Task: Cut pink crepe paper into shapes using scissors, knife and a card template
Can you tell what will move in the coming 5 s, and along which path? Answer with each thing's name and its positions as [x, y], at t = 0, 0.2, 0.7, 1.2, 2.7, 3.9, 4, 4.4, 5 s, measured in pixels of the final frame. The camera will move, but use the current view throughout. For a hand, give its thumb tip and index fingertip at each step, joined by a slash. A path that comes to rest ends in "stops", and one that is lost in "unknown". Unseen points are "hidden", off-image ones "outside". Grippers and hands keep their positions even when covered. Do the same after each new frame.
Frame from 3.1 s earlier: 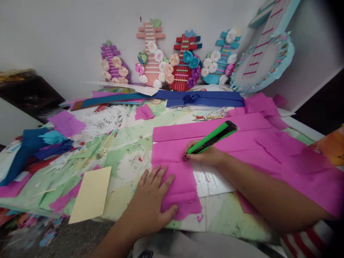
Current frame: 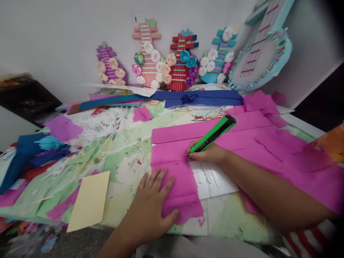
green and black utility knife: [213, 135] [211, 138] [210, 138] [211, 139] [164, 160] [278, 151] [265, 155] [230, 150] [231, 151]
right hand: [190, 157]/[188, 154] [188, 158]/[187, 156] [187, 159]/[186, 155] [185, 158]/[183, 153] [154, 156]/[153, 140] [234, 144]/[233, 140] [239, 143]/[240, 135] [242, 140]/[231, 129] [261, 133]/[255, 133]

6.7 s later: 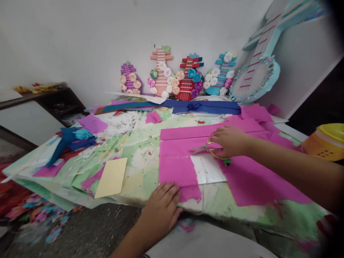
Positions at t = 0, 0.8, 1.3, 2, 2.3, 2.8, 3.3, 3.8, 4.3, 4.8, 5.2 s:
gold-handled scissors: [206, 148] [204, 149] [203, 148] [201, 150] [201, 149] [199, 149] [198, 147] [197, 146] [190, 146] [187, 147] [187, 146]
small piece of pink crepe paper: [178, 176] [177, 176] [176, 171] [177, 173] [177, 173] [177, 174] [176, 172] [173, 170] stops
left hand: [182, 207]/[181, 194] [175, 198]/[180, 200] [169, 189]/[175, 189] [173, 193]/[178, 196] [173, 194]/[178, 196] [171, 196]/[176, 198] [168, 195]/[175, 198] [166, 194]/[172, 195] stops
right hand: [214, 154]/[211, 143] [215, 154]/[217, 147] [212, 153]/[214, 147] [213, 151]/[214, 149] [214, 152]/[215, 149] [212, 153]/[217, 150] [210, 153]/[216, 147] [211, 151]/[215, 146] [203, 150]/[207, 145] stops

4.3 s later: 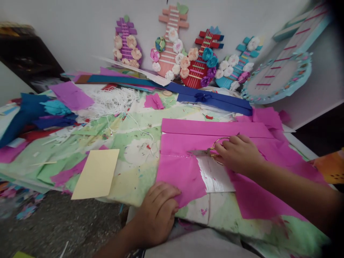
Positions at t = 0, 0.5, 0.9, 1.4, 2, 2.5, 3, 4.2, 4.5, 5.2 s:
gold-handled scissors: [209, 152] [208, 153] [208, 152] [208, 155] [218, 149] [232, 165] [220, 161] [200, 153] stops
small piece of pink crepe paper: [181, 178] [182, 179] [182, 179] [181, 179] [180, 173] [185, 138] [178, 134] [180, 132] [180, 131] [175, 131]
left hand: [170, 207]/[178, 209] [169, 205]/[177, 208] [168, 206]/[176, 207] [168, 205]/[176, 208] [167, 198]/[177, 191] [177, 117]/[175, 119] [176, 111]/[176, 113] [175, 108]/[174, 112] [174, 106]/[173, 111] [169, 107]/[169, 111]
right hand: [215, 153]/[218, 148] [216, 152]/[220, 149] [216, 151]/[218, 148] [215, 153]/[221, 151] [217, 157]/[226, 144] [231, 171]/[239, 172] [217, 171]/[230, 169] [201, 161]/[209, 157] [203, 163]/[212, 157] [199, 164]/[209, 158]

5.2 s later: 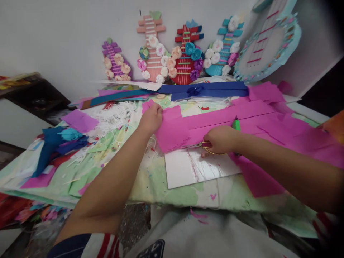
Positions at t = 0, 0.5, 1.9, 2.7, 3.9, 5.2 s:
gold-handled scissors: [200, 145] [190, 147] [182, 151] hidden [229, 180] [176, 174]
small piece of pink crepe paper: [173, 130] [172, 131] [168, 133] [159, 136] [183, 133] [124, 157]
left hand: [161, 109]/[162, 113] [161, 110]/[163, 113] [156, 113]/[158, 117] [158, 138]/[154, 138] [188, 142]/[183, 136] [129, 167]/[126, 157]
right hand: [201, 155]/[211, 147] [190, 158]/[199, 149] [183, 161]/[193, 153] unknown

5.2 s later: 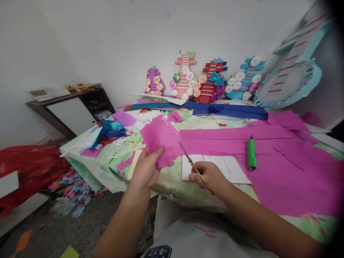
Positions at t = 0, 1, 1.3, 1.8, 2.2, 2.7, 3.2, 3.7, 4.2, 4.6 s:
gold-handled scissors: [193, 166] [199, 175] [204, 175] [208, 173] [211, 171] [211, 174] [215, 171] [219, 177] [220, 174] [220, 168]
small piece of pink crepe paper: [162, 140] [170, 140] [179, 145] [188, 142] [189, 140] [185, 137] [194, 139] [199, 139] [199, 140] [195, 139]
left hand: [165, 147]/[162, 142] [171, 148]/[168, 142] [180, 152]/[177, 146] [190, 152]/[185, 145] [193, 150]/[185, 137] [190, 147]/[185, 139] [197, 143]/[191, 138] [212, 145]/[204, 142] [212, 147]/[205, 144] [208, 145]/[202, 140]
right hand: [186, 176]/[197, 178] [190, 180]/[193, 180] [195, 182]/[198, 183] [200, 180]/[206, 185] [202, 179]/[212, 183] [203, 182]/[215, 187] [207, 176]/[215, 183] [207, 176]/[218, 184] [209, 177]/[221, 184] [212, 175]/[223, 178]

